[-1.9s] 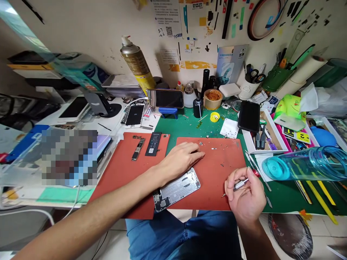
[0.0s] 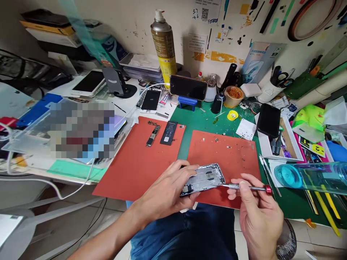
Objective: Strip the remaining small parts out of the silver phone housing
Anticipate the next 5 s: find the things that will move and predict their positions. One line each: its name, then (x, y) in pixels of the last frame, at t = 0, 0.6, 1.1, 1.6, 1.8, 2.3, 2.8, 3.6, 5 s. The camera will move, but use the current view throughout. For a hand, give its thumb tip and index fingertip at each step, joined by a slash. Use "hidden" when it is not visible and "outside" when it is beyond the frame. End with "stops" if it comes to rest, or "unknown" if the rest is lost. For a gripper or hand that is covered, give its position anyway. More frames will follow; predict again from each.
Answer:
silver screwdriver with red cap: (245, 188) (231, 190) (231, 191) (230, 188) (230, 188) (227, 190) (226, 186) (226, 186) (233, 190)
left hand: (195, 191)/(202, 175) (197, 189)/(202, 175) (201, 196)/(200, 176) (199, 193)/(199, 175) stops
right hand: (240, 183)/(242, 177) (224, 188)/(235, 188) (224, 187)/(228, 190) (223, 183)/(233, 185) (223, 183)/(233, 184) (220, 184)/(226, 187) (219, 182)/(221, 185) (220, 182)/(222, 185) (227, 187)/(234, 188)

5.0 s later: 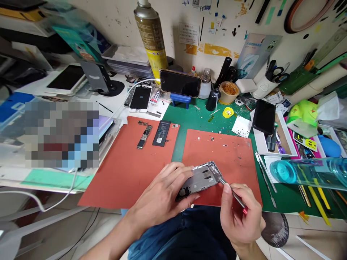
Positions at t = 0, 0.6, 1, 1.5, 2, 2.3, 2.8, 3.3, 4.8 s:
silver phone housing: (197, 181) (200, 181) (200, 182) (200, 182) (200, 181) (198, 181) (201, 180) (201, 180) (207, 179)
silver screwdriver with red cap: (230, 191) (242, 181) (247, 180) (250, 184) (246, 185) (236, 190) (236, 189) (233, 189) hidden
left hand: (196, 195)/(198, 176) (210, 171)/(214, 169) (217, 158)/(215, 161) (217, 151)/(214, 154) (202, 184)/(204, 163) (194, 191)/(201, 173) (198, 193)/(202, 173) (197, 192)/(201, 173) (207, 210)/(194, 182)
right hand: (224, 188)/(232, 190) (244, 176)/(247, 177) (251, 177)/(254, 180) (251, 181)/(256, 184) (244, 185)/(254, 186) (229, 185)/(239, 188) (229, 184)/(241, 187) (226, 184)/(237, 186) unknown

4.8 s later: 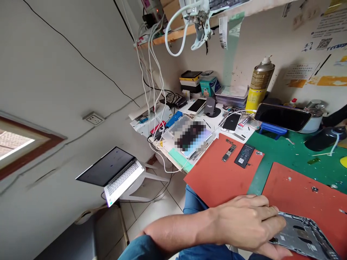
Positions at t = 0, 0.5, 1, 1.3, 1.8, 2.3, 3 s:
silver phone housing: (298, 235) (299, 235) (287, 227) (287, 227) (285, 227) (292, 232) (284, 229)
left hand: outside/(275, 224) outside/(277, 227) (293, 254)/(288, 220) (286, 241)/(290, 219) (288, 247)/(290, 218) (329, 235)/(327, 239) (336, 210)/(321, 210)

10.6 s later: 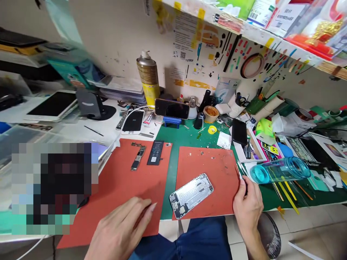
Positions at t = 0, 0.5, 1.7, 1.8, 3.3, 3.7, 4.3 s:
silver screwdriver with red cap: (240, 176) (244, 189) (241, 177) (243, 177) (247, 182) (249, 190) (247, 189)
left hand: (152, 208)/(153, 206) (187, 213)/(184, 188) (181, 214)/(183, 192) (181, 214)/(184, 192) unknown
right hand: (242, 182)/(243, 176) (243, 188)/(247, 185) (243, 183)/(241, 177) (245, 182)/(242, 177) (250, 189)/(246, 183) (256, 187)/(252, 184) (260, 183)/(255, 185)

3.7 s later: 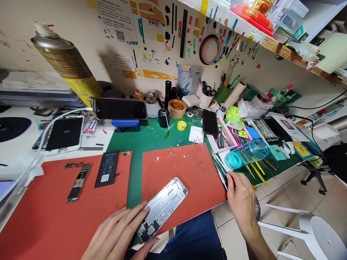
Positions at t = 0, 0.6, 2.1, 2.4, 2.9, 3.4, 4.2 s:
right hand: (228, 176)/(226, 173) (232, 172)/(228, 174) (199, 206)/(193, 199) (201, 204)/(194, 197) (198, 203)/(190, 197) (195, 206)/(189, 197) (196, 205)/(190, 199)

